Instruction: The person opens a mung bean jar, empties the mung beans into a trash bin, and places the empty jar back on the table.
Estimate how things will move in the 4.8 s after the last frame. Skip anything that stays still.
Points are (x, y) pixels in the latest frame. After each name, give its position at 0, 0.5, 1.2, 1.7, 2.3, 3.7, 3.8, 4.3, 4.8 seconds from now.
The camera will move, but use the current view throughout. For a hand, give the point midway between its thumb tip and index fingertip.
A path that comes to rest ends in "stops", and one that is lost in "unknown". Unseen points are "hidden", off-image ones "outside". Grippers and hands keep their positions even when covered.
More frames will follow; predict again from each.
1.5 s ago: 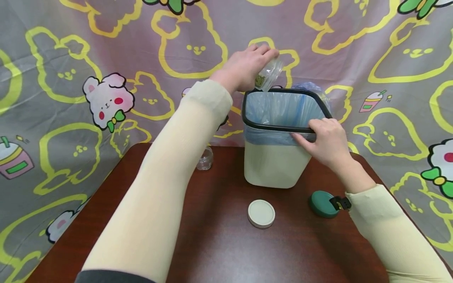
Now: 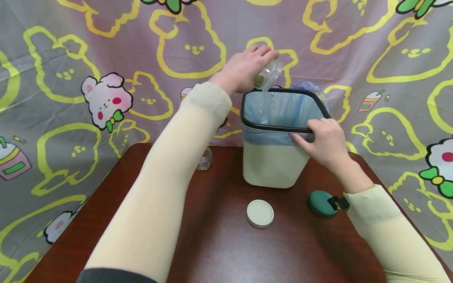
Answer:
clear plastic jar: (267, 73) (266, 75) (267, 78) (267, 78) (269, 78) (274, 80) (275, 81) (278, 80) (278, 78)
left hand: (266, 66) (266, 68) (266, 68) (265, 67) (269, 65) (276, 71) (276, 73) (281, 72) (279, 71)

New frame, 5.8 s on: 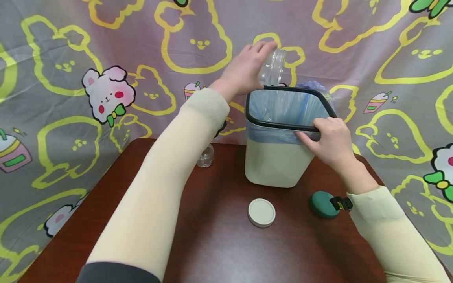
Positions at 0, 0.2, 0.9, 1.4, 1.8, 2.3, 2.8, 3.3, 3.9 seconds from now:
clear plastic jar: (270, 66) (266, 59) (231, 77) (199, 119) (177, 148) (169, 158) (163, 167) (163, 168) (162, 172)
left hand: (269, 64) (266, 62) (233, 78) (201, 119) (180, 147) (169, 159) (164, 166) (163, 169) (162, 172)

